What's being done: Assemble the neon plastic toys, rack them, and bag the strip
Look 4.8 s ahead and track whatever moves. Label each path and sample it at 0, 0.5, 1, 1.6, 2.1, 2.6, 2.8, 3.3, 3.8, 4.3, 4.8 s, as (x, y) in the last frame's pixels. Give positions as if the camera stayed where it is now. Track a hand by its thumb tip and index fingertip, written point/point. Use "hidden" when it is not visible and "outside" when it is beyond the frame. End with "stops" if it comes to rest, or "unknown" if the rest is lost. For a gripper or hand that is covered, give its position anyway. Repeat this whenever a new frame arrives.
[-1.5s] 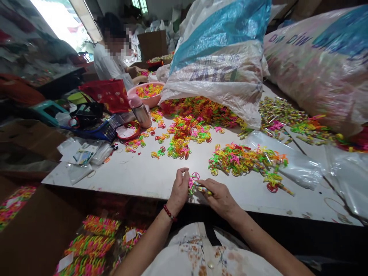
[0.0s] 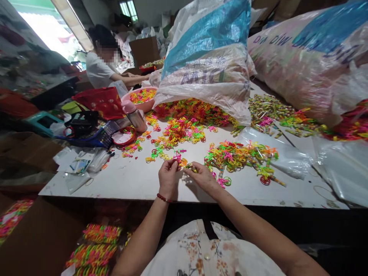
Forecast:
orange toy bicycle: (181, 161) (185, 165) (194, 164) (195, 158) stops
pink toy bicycle: hidden hidden (179, 157) (180, 153) (190, 173) (190, 174) (190, 173) (189, 177) (218, 180) hidden hidden
yellow toy bicycle with red wheel: hidden hidden hidden hidden (170, 160) (170, 160) (170, 160) (170, 160) (170, 160) (178, 167) (187, 180)
bunch of small striped sticks: (193, 168) (198, 170) (204, 169) (206, 170) (202, 175) (202, 177) (202, 177) (201, 181) (201, 176) (202, 172) (200, 175)
left hand: (178, 161)/(176, 161) (174, 162)/(179, 165) (178, 158)/(177, 156) (183, 154)/(181, 157) (190, 166)/(188, 166) (188, 166)/(188, 165) (188, 167)/(187, 166) (187, 170)/(187, 169) (176, 164)/(173, 160) (175, 170)/(175, 170) (179, 181)/(183, 179)
right hand: (184, 169)/(187, 173) (190, 172)/(191, 174) (199, 171)/(199, 161) (200, 170)/(197, 170) (196, 175)/(194, 176) (195, 177)/(194, 179) (195, 176)/(193, 180) (193, 181)/(192, 187) (222, 158)/(224, 151) (193, 173)/(191, 168) (191, 174)/(189, 177)

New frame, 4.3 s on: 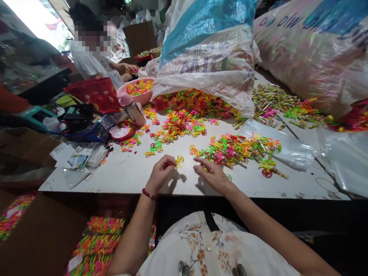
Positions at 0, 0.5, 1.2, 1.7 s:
yellow toy bicycle with red wheel: (179, 161) (188, 174) (185, 170) (184, 174)
bunch of small striped sticks: (203, 166) (202, 169) (199, 170) (194, 170)
left hand: (176, 164)/(175, 164) (180, 175)/(184, 173) (182, 164)/(181, 169) (183, 165)/(180, 167)
right hand: (194, 167)/(192, 162) (192, 168)/(190, 171) (193, 168)/(193, 171) (194, 170)/(195, 169)

